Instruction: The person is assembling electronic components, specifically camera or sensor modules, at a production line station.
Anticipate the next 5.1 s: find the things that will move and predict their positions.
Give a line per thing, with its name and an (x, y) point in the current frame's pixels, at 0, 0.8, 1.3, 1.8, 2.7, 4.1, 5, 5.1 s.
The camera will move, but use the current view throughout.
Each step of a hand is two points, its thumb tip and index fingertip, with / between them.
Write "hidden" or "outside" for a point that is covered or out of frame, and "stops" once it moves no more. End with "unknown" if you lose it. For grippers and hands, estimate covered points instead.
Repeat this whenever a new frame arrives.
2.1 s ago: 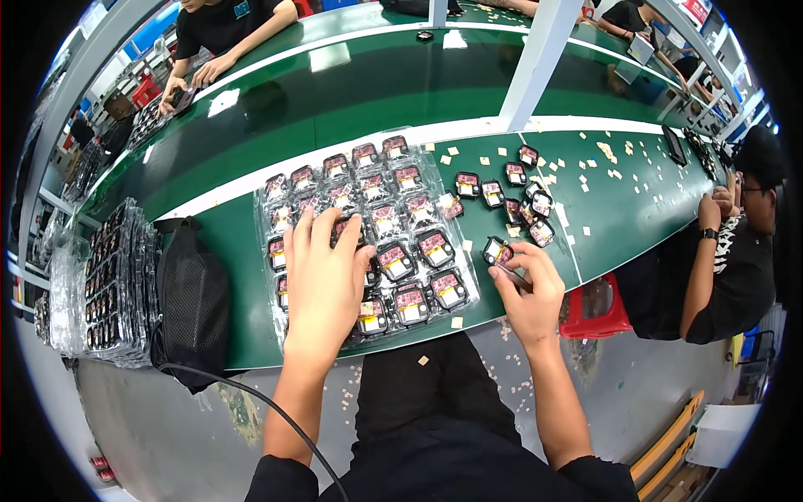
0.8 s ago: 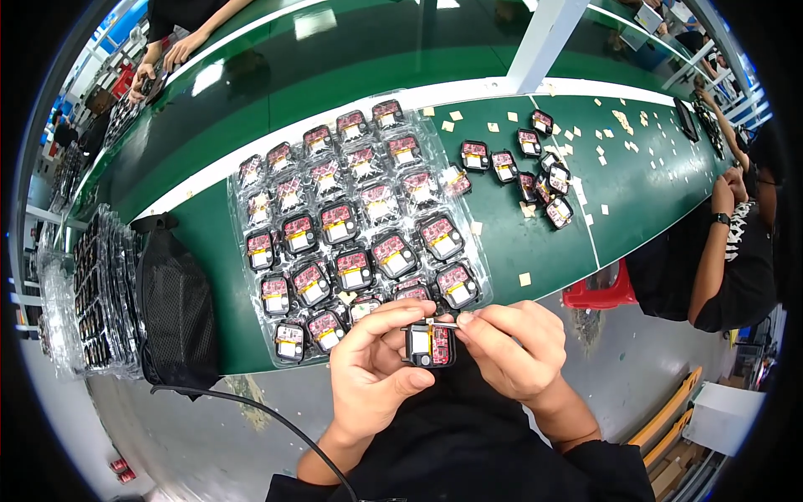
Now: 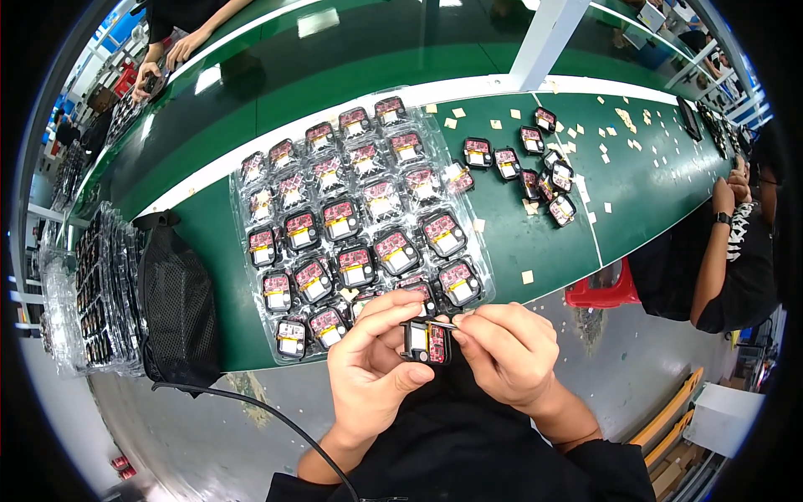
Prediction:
black module with red circuit board: (428, 343) (390, 228) (386, 197) (378, 203) stops
black module with red circuit board: (531, 184) (515, 209) (517, 215) (551, 226) (431, 346) (429, 358) (432, 353) (433, 353)
metal tweezers: (449, 325) hidden hidden hidden (480, 342) (454, 340) stops
left hand: (438, 377)/(416, 303) (408, 226)/(388, 214) (397, 223)/(388, 197) (475, 252)/(457, 205) (433, 389)/(416, 318) (435, 391)/(408, 322) (442, 383)/(415, 318) (445, 383)/(419, 319)
right hand: (456, 331)/(461, 317) (512, 229)/(526, 219) (519, 229)/(533, 226) (542, 222)/(548, 216) (460, 361)/(473, 325) (473, 351)/(472, 340) (469, 341)/(478, 332) unknown

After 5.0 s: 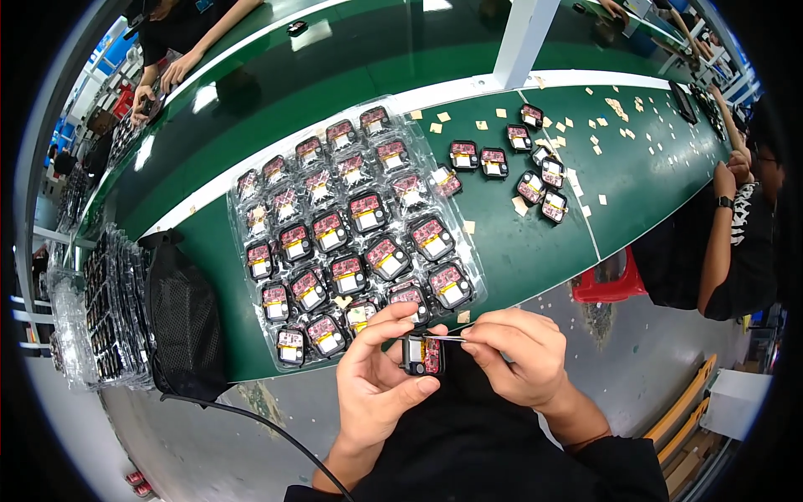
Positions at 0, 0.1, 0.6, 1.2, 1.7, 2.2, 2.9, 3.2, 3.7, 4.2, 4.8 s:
black module with red circuit board: (423, 355) (424, 355) (423, 353) (426, 353) (416, 199) (409, 196) stops
black module with red circuit board: (493, 162) (493, 162) (493, 162) (493, 162) (493, 162) (498, 186) (502, 218) (483, 265) (441, 356) (401, 348) (407, 358)
metal tweezers: (452, 338) (451, 337) (449, 337) (482, 329) (429, 231) (485, 179) (505, 241) (514, 290) (495, 335) (452, 330) (431, 338)
left hand: (437, 385)/(406, 322) (440, 385)/(410, 323) (439, 382)/(405, 322) (445, 371)/(407, 331) (427, 359)/(376, 331) (431, 367)/(393, 338) (444, 382)/(410, 353) (454, 370)/(439, 364) (443, 373)/(460, 351) (410, 387)/(368, 316) (409, 398)/(388, 320)

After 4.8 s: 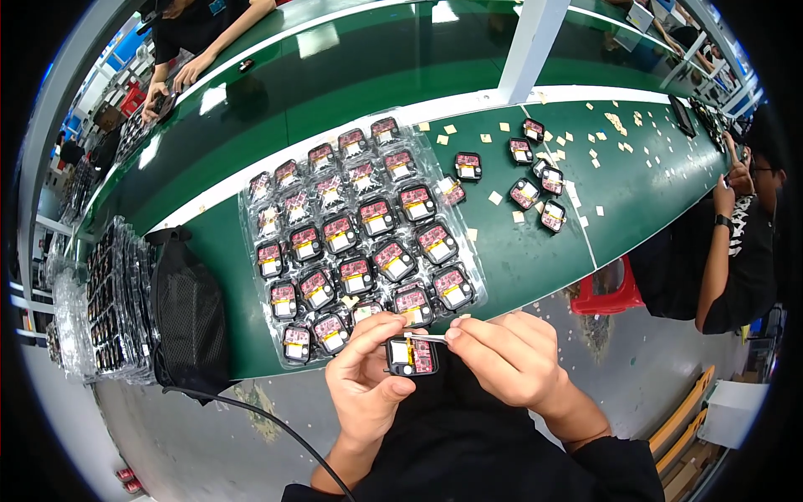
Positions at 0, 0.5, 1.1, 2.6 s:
black module with red circuit board: (412, 355) (411, 357) (409, 357) (262, 219)
black module with red circuit board: (552, 216) (552, 216) (552, 216) (560, 236)
left hand: (413, 393)/(394, 319) (409, 391)/(395, 317) (420, 386)/(393, 319) (283, 225)/(278, 218)
right hand: (463, 345)/(454, 329) (455, 348)/(455, 331) (458, 346)/(452, 335) (560, 249)/(567, 234)

